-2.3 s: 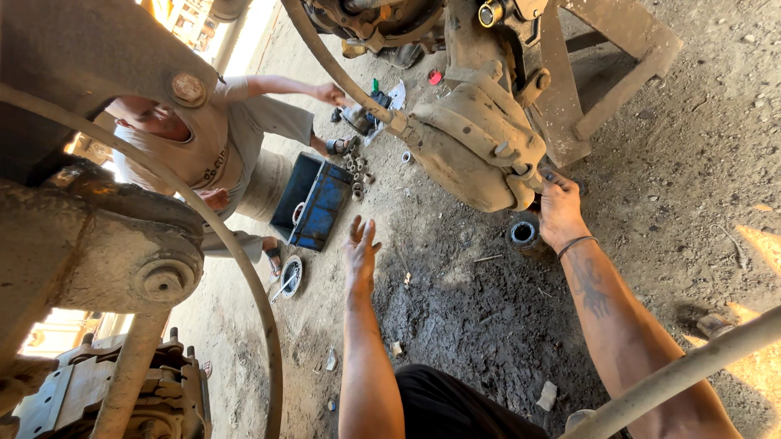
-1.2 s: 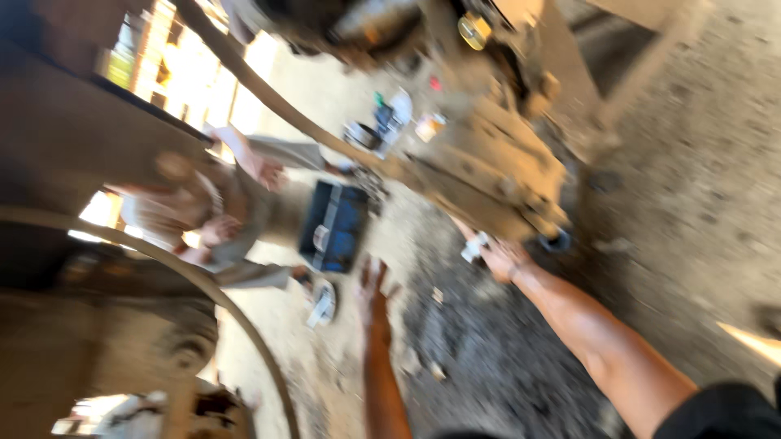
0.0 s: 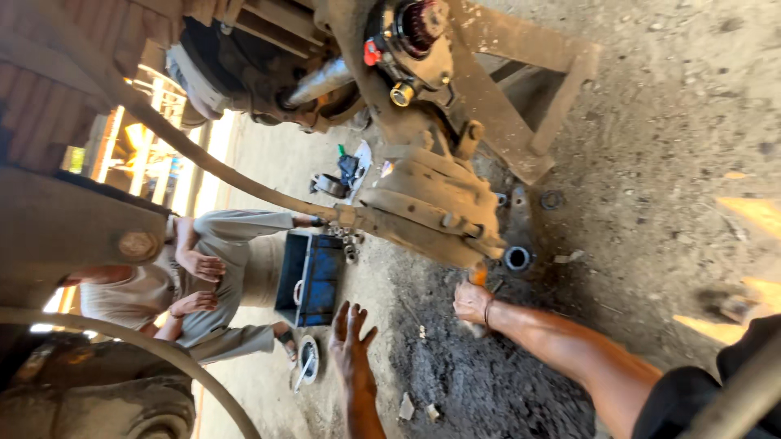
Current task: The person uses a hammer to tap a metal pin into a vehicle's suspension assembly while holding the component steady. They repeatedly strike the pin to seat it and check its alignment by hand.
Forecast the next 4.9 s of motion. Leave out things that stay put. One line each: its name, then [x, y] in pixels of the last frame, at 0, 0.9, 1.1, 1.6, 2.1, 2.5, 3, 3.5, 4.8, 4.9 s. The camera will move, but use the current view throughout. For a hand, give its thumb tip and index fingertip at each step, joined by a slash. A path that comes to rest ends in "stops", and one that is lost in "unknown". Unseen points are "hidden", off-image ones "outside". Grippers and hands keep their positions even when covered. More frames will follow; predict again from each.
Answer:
hammer with orange handle: [476, 290] [516, 250] [509, 240] [509, 238] [504, 233] [505, 231] [507, 220] [582, 279] [607, 260] [607, 260]
left hand: [351, 315]/[347, 304] [356, 290]/[348, 272] [357, 290]/[348, 273] [353, 289]/[345, 274] [351, 292]/[342, 276] [350, 296]/[343, 279] [351, 294]/[344, 278] [347, 300]/[339, 282] [358, 295]/[347, 278] [357, 296]/[346, 277]
right hand: [468, 311]/[472, 307] [514, 208]/[506, 232] [510, 207]/[500, 229] [508, 201]/[495, 221] [505, 199]/[494, 222] [506, 193]/[498, 217] [509, 180]/[497, 207] [557, 250]/[570, 253] [477, 155]/[473, 159] [481, 156]/[475, 156]

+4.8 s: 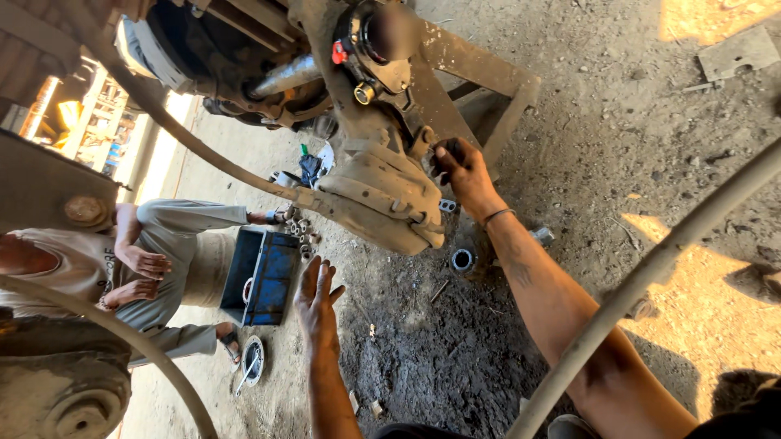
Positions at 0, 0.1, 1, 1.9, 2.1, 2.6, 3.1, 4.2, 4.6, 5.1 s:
hammer with orange handle: [542, 246] [542, 246] [543, 270] [474, 230] [466, 214] [476, 212] [472, 215] [465, 210] [477, 228] [477, 241]
right hand: [439, 151]/[436, 155] [442, 151]/[438, 152] [539, 287]/[564, 272] [466, 209]/[458, 208] [463, 202]/[454, 191] [470, 201]/[465, 190] [465, 199]/[460, 185] [463, 197]/[463, 180] [471, 213]/[471, 198] [472, 226]/[476, 215]

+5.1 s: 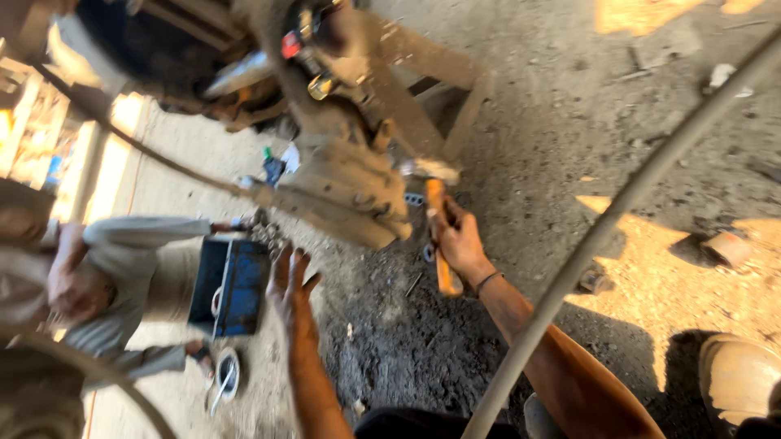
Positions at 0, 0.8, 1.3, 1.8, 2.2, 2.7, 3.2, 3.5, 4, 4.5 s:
hammer with orange handle: [439, 224] [514, 220] stops
left hand: [298, 259]/[289, 244] [297, 260]/[288, 249] [296, 264]/[285, 253] [297, 264]/[288, 253] [300, 262]/[290, 250] [295, 249]/[291, 235] [297, 248]/[292, 233] [297, 247]/[290, 233] [294, 240]/[290, 222] [299, 240]/[296, 219]
right hand: [435, 211]/[439, 201] [384, 146]/[387, 145] [391, 135]/[392, 138] [385, 136]/[388, 143] [386, 136]/[387, 148] [393, 133]/[385, 147] [395, 130]/[386, 133] [392, 129]/[384, 143] [391, 121]/[381, 145] [377, 117]/[396, 156]

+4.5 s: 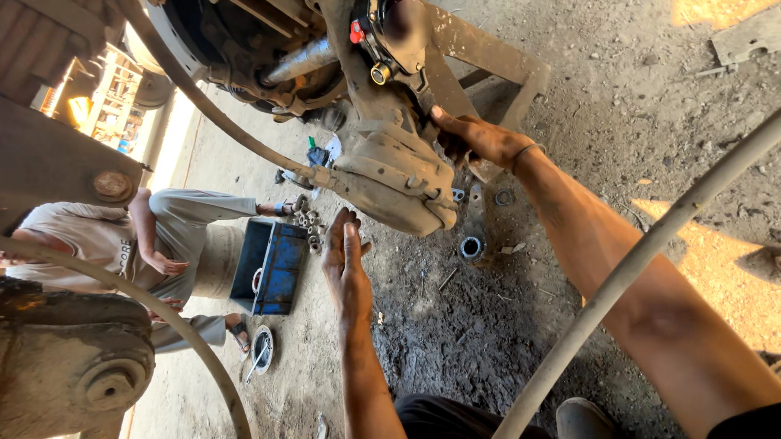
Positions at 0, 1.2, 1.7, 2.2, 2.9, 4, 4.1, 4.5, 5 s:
hammer with orange handle: [592, 232] [592, 232] [592, 232] [592, 232] [536, 230] [567, 258] [568, 259] [554, 226] [546, 226]
left hand: [348, 228]/[345, 207] [327, 252]/[321, 223] [330, 256]/[317, 224] [329, 249]/[309, 221] [323, 251]/[306, 225] [321, 254]/[310, 229] stops
right hand: [436, 111]/[449, 153] [427, 113]/[446, 143] [448, 104]/[447, 143] [514, 139]/[516, 146] [502, 212]/[504, 207] [491, 209]/[486, 208] [479, 213]/[475, 200] [469, 196]/[469, 178] [486, 194]/[481, 193]

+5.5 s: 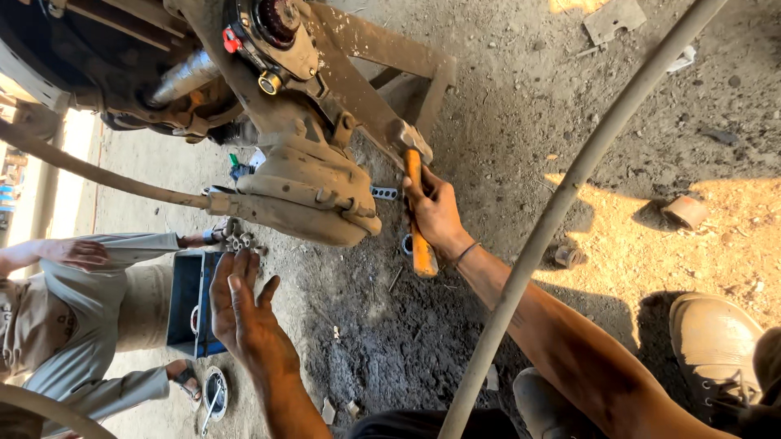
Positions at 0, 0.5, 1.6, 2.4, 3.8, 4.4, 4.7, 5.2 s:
hammer with orange handle: [417, 198] [392, 185] [405, 170] [409, 188] [407, 190] [508, 204] [490, 210] [490, 210]
left hand: [234, 281]/[227, 256] [238, 281]/[231, 258] [238, 278]/[221, 256] [235, 281]/[225, 258] [220, 290]/[216, 264] [221, 292]/[216, 266] [235, 285]/[230, 264] [240, 281]/[238, 261]
right hand: [404, 179]/[403, 167] [382, 170]/[381, 158] [396, 162]/[403, 136] [396, 175]/[406, 151] [398, 174]/[396, 172] [489, 194]/[499, 189] [386, 150]/[390, 137] [352, 117]/[348, 127]

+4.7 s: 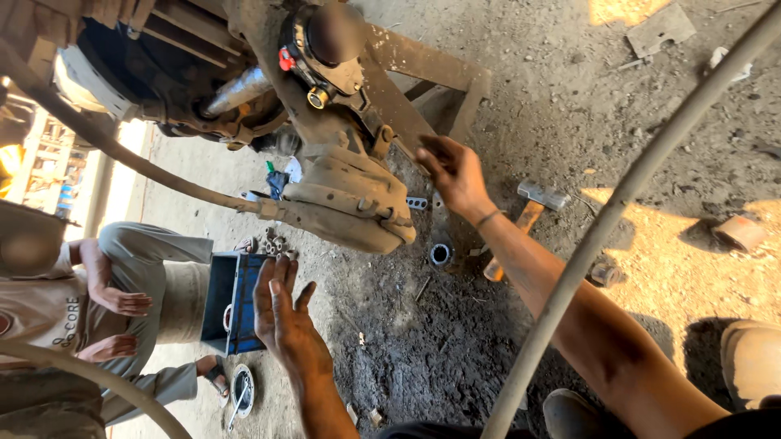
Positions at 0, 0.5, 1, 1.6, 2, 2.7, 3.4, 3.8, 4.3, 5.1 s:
hammer with orange handle: [521, 228] [521, 228] [521, 228] [521, 228] [521, 228] [521, 228] [510, 223] [514, 227] [502, 195] [428, 155]
left hand: [274, 283]/[269, 261] [278, 278]/[275, 259] [277, 276]/[275, 258] [276, 278]/[274, 258] [277, 279]/[274, 259] [282, 275]/[278, 256] [289, 267]/[264, 247] [281, 266]/[227, 256] [301, 181]/[228, 189] [300, 183]/[236, 189]
right hand: [423, 155]/[427, 143] [391, 121]/[385, 132] [390, 148]/[387, 161] [390, 149]/[383, 156] [384, 115]/[378, 128] [391, 114]/[383, 120] [500, 229]/[517, 235] [504, 212]/[512, 224] [497, 178]/[490, 195] [432, 147]/[421, 170]

